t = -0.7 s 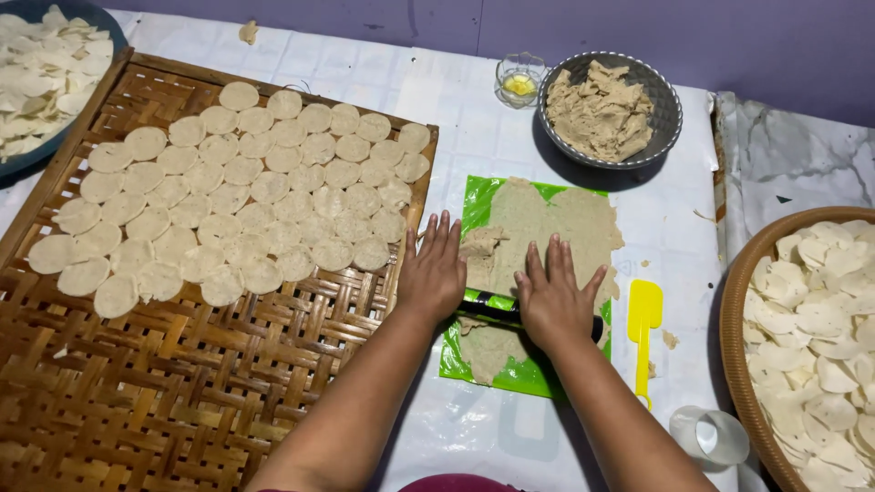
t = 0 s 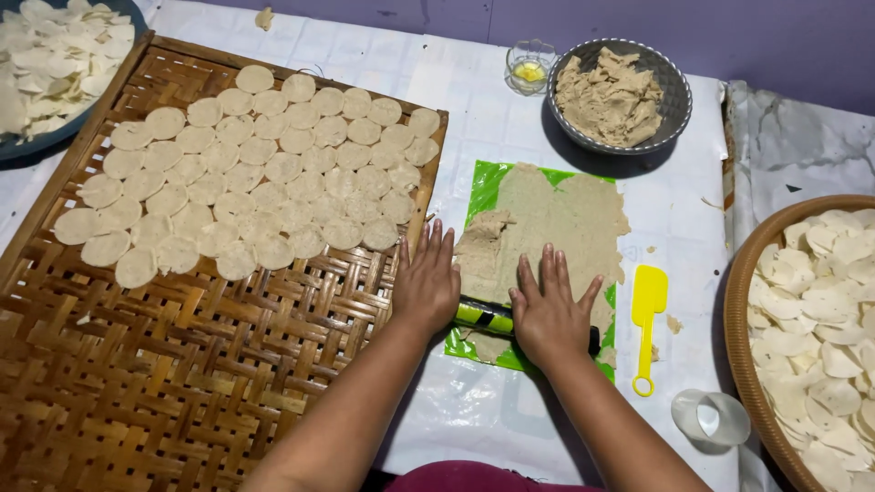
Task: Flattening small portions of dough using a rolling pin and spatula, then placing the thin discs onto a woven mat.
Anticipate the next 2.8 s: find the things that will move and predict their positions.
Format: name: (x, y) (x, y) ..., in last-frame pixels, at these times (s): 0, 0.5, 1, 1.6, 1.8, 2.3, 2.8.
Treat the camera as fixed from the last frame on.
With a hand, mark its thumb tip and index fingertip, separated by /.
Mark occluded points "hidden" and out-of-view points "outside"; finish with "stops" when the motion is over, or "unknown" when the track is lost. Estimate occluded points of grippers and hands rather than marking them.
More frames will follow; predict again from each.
green and black striped rolling pin: (514, 324) (517, 370) (539, 330) (530, 273) (530, 252) (526, 280) (528, 315)
left hand: (455, 267)/(449, 233) (445, 368)/(438, 326) (453, 317)/(466, 295) (475, 228)/(465, 195) (475, 190)/(464, 162) (464, 250)/(457, 215) (466, 244)/(460, 208)
right hand: (512, 288)/(524, 259) (511, 391)/(520, 342) (559, 349)/(549, 316) (526, 244)/(547, 219) (532, 205)/(548, 184) (517, 270)/(539, 237) (543, 260)/(559, 236)

